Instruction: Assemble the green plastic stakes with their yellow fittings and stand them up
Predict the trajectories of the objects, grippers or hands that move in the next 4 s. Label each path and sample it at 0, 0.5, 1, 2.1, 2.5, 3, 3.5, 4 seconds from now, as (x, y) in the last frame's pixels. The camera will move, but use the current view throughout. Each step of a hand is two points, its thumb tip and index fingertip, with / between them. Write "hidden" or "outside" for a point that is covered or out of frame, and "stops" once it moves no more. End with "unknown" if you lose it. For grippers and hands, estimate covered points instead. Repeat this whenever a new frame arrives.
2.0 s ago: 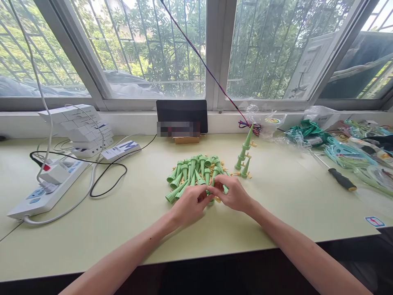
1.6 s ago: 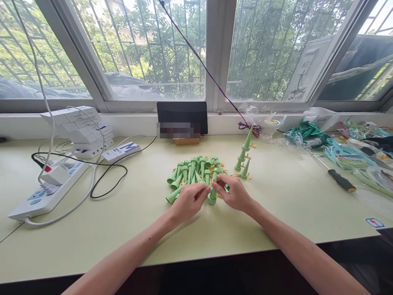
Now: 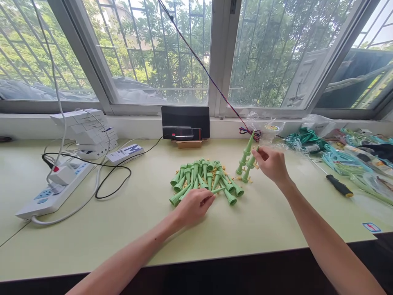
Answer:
right hand: (253, 151)/(258, 159) (252, 155)/(256, 162) (251, 155)/(257, 162) (249, 157)/(248, 163) (221, 185)/(221, 190) (222, 183)/(222, 189) (222, 183)/(223, 190) (234, 171)/(233, 176)

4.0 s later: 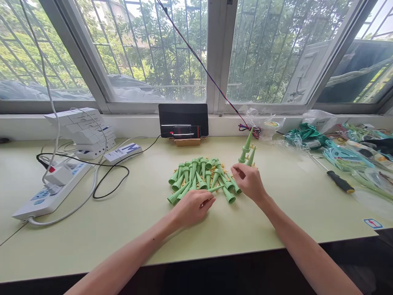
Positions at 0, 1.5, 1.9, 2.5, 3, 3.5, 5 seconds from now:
green plastic stake: (235, 186) (235, 186) (235, 186) (235, 186) (235, 188) (235, 188) (227, 184)
right hand: (233, 169)/(232, 174) (234, 181)/(237, 184) (234, 181)/(237, 187) (232, 182)/(236, 187) (233, 184)/(235, 186) (232, 184)/(234, 185) (226, 178)/(225, 174)

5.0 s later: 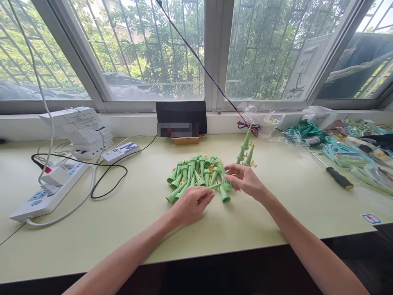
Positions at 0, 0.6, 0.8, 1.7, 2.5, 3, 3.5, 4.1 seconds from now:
green plastic stake: (225, 182) (215, 184) (214, 183) (204, 177) (205, 176) (204, 176) (204, 176) (198, 173)
small yellow fitting: hidden hidden hidden (237, 184) (235, 184) (235, 183) (231, 178) (207, 165)
left hand: (212, 195)/(211, 200) (217, 196)/(211, 182) (216, 196)/(211, 182) (210, 186)/(204, 184) (210, 187)/(204, 185) (210, 187)/(204, 184) (210, 187)/(202, 189) (207, 182)/(196, 183)
right hand: (224, 176)/(224, 172) (215, 188)/(212, 180) (215, 188)/(214, 185) (236, 166)/(235, 167) (239, 184)/(240, 185) (239, 185)/(240, 187) (233, 178)/(236, 181) (209, 166)/(209, 170)

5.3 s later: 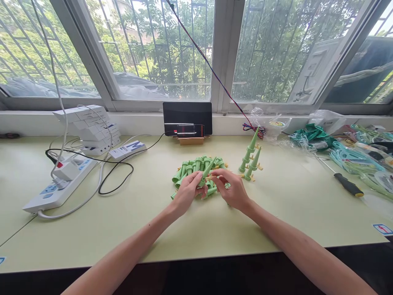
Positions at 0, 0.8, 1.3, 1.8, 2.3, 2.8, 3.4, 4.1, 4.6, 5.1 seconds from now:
left hand: (205, 173)/(208, 180) (206, 174)/(211, 178) (209, 178)/(211, 178) (210, 179)/(212, 176) (210, 180)/(211, 178) (209, 178)/(211, 178) (208, 177)/(209, 180) (208, 182)/(206, 183) (209, 181)/(205, 184) (206, 178)/(205, 174)
right hand: (214, 179)/(210, 177) (214, 177)/(212, 176) (216, 173)/(215, 173) (215, 174)/(215, 173) (214, 175)/(215, 172) (214, 175)/(213, 176) (214, 176)/(211, 177) (214, 178)/(212, 181) (213, 178)/(213, 182) (212, 178)/(213, 185)

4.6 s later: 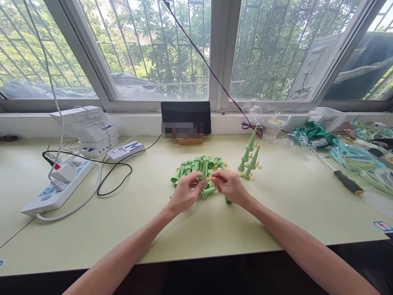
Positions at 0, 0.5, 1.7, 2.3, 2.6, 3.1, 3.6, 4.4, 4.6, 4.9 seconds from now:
left hand: (207, 181)/(204, 184) (205, 177)/(204, 174) (205, 176)/(199, 183) (204, 178)/(199, 184) (206, 178)/(201, 183) (205, 179)/(201, 184) (207, 179)/(202, 184) (206, 180)/(202, 183) (206, 178)/(203, 182) (205, 177)/(207, 176)
right hand: (212, 178)/(212, 182) (210, 178)/(212, 185) (210, 181)/(213, 188) (211, 182)/(214, 189) (212, 182)/(218, 190) (211, 183)/(217, 190) (212, 182)/(221, 190) (212, 182)/(218, 190) (211, 181)/(220, 189) (210, 179)/(216, 188)

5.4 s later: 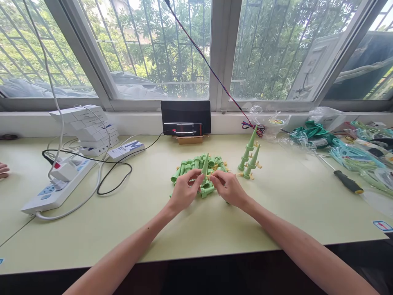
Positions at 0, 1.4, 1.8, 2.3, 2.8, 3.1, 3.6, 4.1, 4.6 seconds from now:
left hand: (205, 176)/(206, 177) (206, 178)/(202, 187) (207, 179)/(202, 188) (207, 181)/(204, 182) (207, 181)/(205, 183) (208, 181)/(204, 186) (207, 181)/(205, 184) (206, 182)/(205, 183) (207, 181)/(202, 192)

